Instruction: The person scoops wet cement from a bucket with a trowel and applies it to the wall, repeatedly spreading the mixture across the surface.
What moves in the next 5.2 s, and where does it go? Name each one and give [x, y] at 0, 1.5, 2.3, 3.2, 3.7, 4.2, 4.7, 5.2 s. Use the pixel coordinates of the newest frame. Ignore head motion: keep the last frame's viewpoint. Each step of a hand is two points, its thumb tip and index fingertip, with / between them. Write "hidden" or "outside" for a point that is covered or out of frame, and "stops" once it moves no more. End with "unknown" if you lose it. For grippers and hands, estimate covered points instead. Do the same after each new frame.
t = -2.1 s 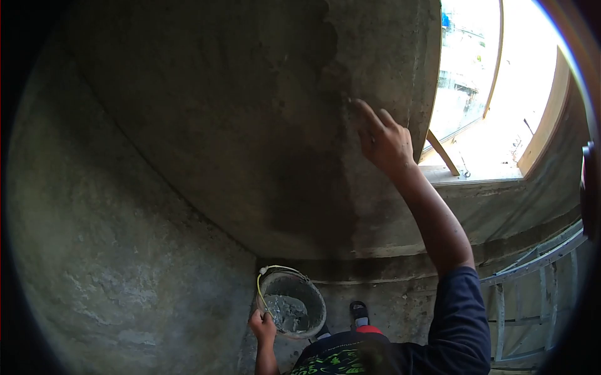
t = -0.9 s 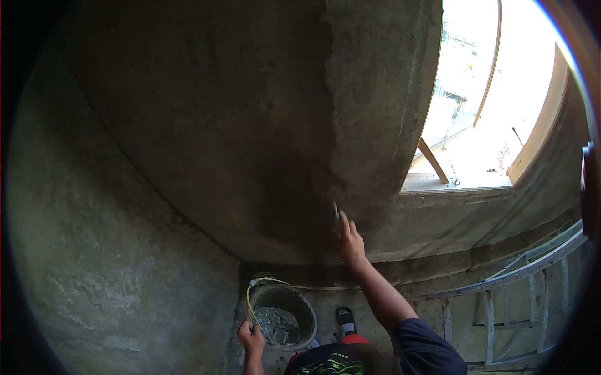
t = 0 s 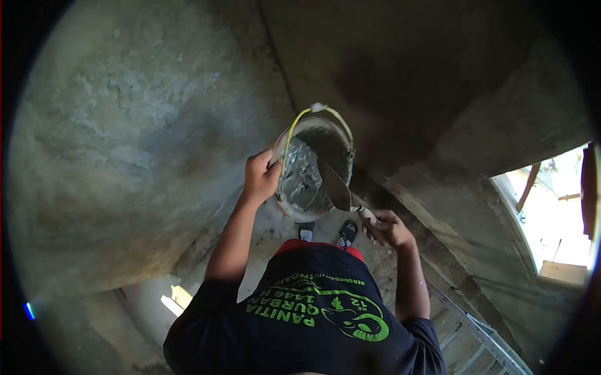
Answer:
cement bucket with yellow handle: [312, 169] [329, 173] [315, 179] [312, 183] [313, 186] [315, 184] [313, 186] [310, 189]
pointed trowel with wooden handle: [338, 192] [475, 125] [509, 71] [481, 76] [491, 95] [524, 74] [448, 113] [452, 99]
left hand: [280, 161]/[271, 166] [297, 162]/[290, 166] [286, 173]/[280, 176] [280, 179]/[275, 183] [285, 180]/[280, 183] [285, 181]/[279, 183] [282, 183]/[276, 186] [282, 186]/[277, 189]
right hand: [371, 219]/[364, 224] [496, 191]/[469, 170] [488, 122]/[509, 107] [482, 130]/[492, 105] [477, 136]/[487, 117] [515, 129]/[532, 111] [448, 152]/[449, 129] [446, 147]/[455, 127]

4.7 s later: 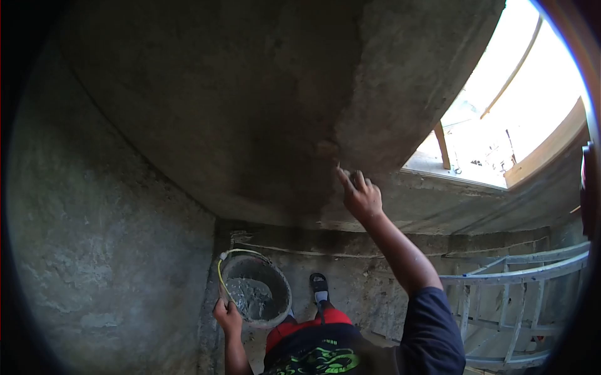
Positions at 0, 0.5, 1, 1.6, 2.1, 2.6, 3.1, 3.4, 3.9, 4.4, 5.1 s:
cement bucket with yellow handle: [256, 291] [256, 294] [252, 292] [248, 295] [251, 293] [250, 293] [241, 281] [237, 280] [240, 275] [243, 275] [233, 280]
pointed trowel with wooden handle: [329, 153] [322, 146] [317, 161] [334, 266] outside [334, 175] [279, 250] [258, 295] [257, 304] [259, 286] [369, 150]
left hand: [230, 304]/[227, 309] [232, 305]/[230, 311] [227, 306]/[224, 310] [221, 305]/[219, 308] [222, 306]/[220, 312] [225, 307]/[222, 311] [215, 294]/[213, 296] [210, 288]/[205, 297] [212, 274]/[206, 283] [219, 274]/[212, 282] [207, 290]/[204, 297]
right hand: [350, 188]/[338, 169] [343, 194]/[339, 172] [316, 198]/[321, 179] [340, 290]/[345, 281] [421, 55]/[437, 27] [351, 210]/[352, 189] [320, 267]/[314, 253] [297, 286]/[289, 281] [286, 293]/[291, 297] [293, 284]/[286, 297] [394, 209]/[367, 185]

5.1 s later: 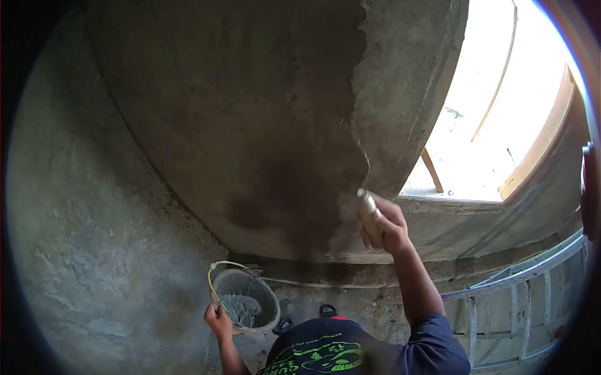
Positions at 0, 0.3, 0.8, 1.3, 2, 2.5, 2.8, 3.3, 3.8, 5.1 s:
cement bucket with yellow handle: [245, 301] [240, 313] [238, 315] [240, 313] [238, 317] [241, 315] [243, 315] [246, 307] [254, 298] [274, 306]
pointed trowel with wooden handle: [355, 171] [337, 89] [342, 122] [326, 153] [321, 180] [326, 155] [329, 253] [264, 322] [256, 323] [329, 181]
left hand: [219, 309]/[215, 315] [215, 321]/[212, 325] [212, 326]/[211, 329] [213, 324]/[212, 327] [215, 327]/[214, 331] [217, 327]/[216, 329] [220, 326]/[217, 330] [223, 312]/[217, 320] [232, 299]/[223, 307] [246, 317]/[244, 321]
right hand: [377, 212]/[357, 199] [361, 145]/[368, 117] [368, 174]/[368, 150] [359, 189]/[350, 167] [355, 210]/[341, 194] [341, 199]/[337, 173] [344, 279]/[340, 260] [297, 320]/[290, 313] [280, 317]/[281, 322] [340, 220]/[339, 201]

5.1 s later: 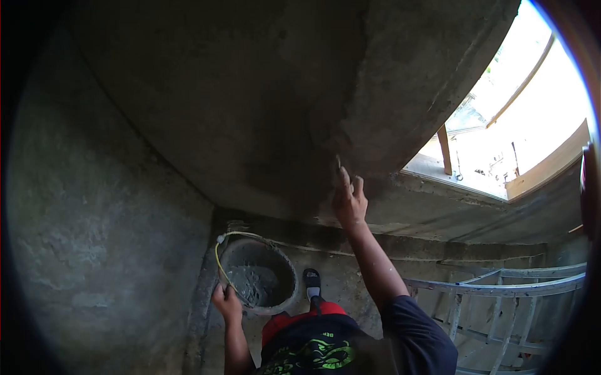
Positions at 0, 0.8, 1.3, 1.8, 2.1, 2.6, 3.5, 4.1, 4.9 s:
cement bucket with yellow handle: [258, 276] [244, 276] [251, 280] [246, 280] [248, 280] [250, 283] [251, 279] [254, 285] [248, 287]
pointed trowel with wooden handle: [332, 143] [318, 158] [323, 164] [339, 116] [313, 165] [327, 176] [318, 188] [324, 176] [319, 171]
left hand: [229, 287]/[226, 291] [218, 288]/[215, 292] [226, 291]/[225, 295] [222, 291]/[219, 296] [223, 292]/[221, 297] [225, 294]/[224, 299] [226, 293]/[223, 298] [229, 297]/[226, 300] [223, 298]/[220, 302]
right hand: [340, 189]/[342, 168] [341, 195]/[341, 176] [337, 201]/[331, 182] [356, 166]/[361, 144] [339, 200]/[331, 183] [330, 210]/[330, 192] [336, 215]/[329, 200] [333, 214]/[334, 195] [337, 207]/[330, 189]

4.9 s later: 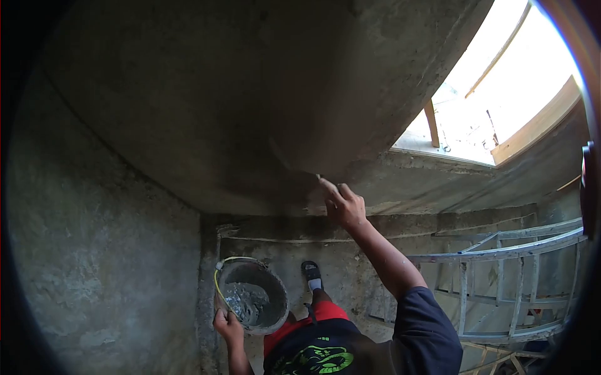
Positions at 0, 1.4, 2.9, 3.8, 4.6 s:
cement bucket with yellow handle: [253, 296] [252, 296] [210, 299] [207, 297] [240, 272]
pointed trowel with wooden handle: [306, 164] [316, 173] [235, 308] [206, 309] [297, 243]
left hand: [229, 314]/[227, 319] [230, 311]/[228, 316] [183, 291]/[178, 296] [177, 280]/[172, 289] [208, 278]/[208, 284]
right hand: [331, 199]/[322, 181] [325, 196]/[321, 183] [243, 314]/[242, 307] [238, 307]/[245, 322] [339, 265]/[320, 266]

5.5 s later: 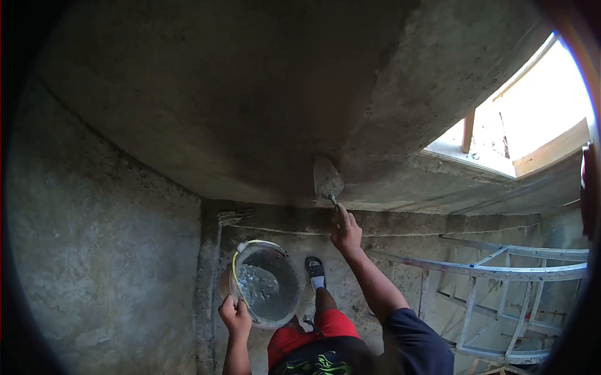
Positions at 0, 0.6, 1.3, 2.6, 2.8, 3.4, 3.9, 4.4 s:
cement bucket with yellow handle: [263, 286] [274, 286] [311, 296] [310, 304] [306, 309] [294, 311] [268, 324] [263, 331]
pointed trowel with wooden handle: [329, 184] [335, 169] [334, 178] [321, 185] [321, 200] [324, 213] [313, 280] [279, 313]
left hand: [240, 299]/[239, 306] [261, 307]/[260, 314] [297, 314]/[296, 322] [300, 324]/[299, 331] [299, 326]/[298, 334] [282, 333]/[280, 341] [252, 342]/[254, 349] [237, 344]/[237, 356]
right hand: [337, 220]/[341, 202] [362, 198]/[352, 181] [354, 214]/[350, 193] [326, 218]/[330, 200] [335, 237]/[335, 219] [334, 245]/[336, 228] [343, 308]/[343, 293] [315, 303]/[313, 295]

